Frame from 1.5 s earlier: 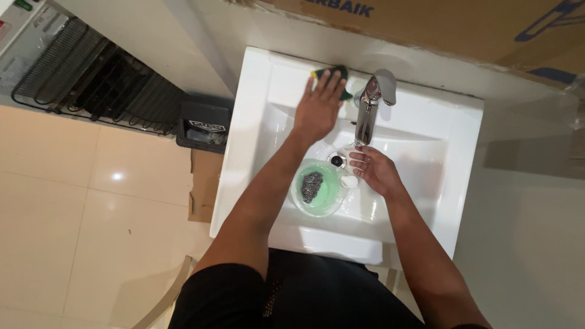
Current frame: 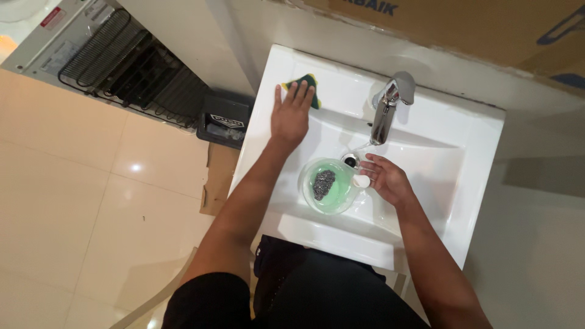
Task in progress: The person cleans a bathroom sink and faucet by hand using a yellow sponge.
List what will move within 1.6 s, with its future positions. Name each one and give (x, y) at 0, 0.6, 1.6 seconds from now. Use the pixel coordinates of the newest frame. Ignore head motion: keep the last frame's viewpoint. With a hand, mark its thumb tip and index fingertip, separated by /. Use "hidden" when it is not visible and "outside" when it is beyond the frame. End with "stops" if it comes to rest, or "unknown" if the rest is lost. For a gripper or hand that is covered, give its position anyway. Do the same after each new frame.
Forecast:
yellow and green sponge: (303, 90) (275, 65) (294, 82)
left hand: (302, 109)/(309, 86) (288, 83)/(280, 61) (306, 103)/(301, 79)

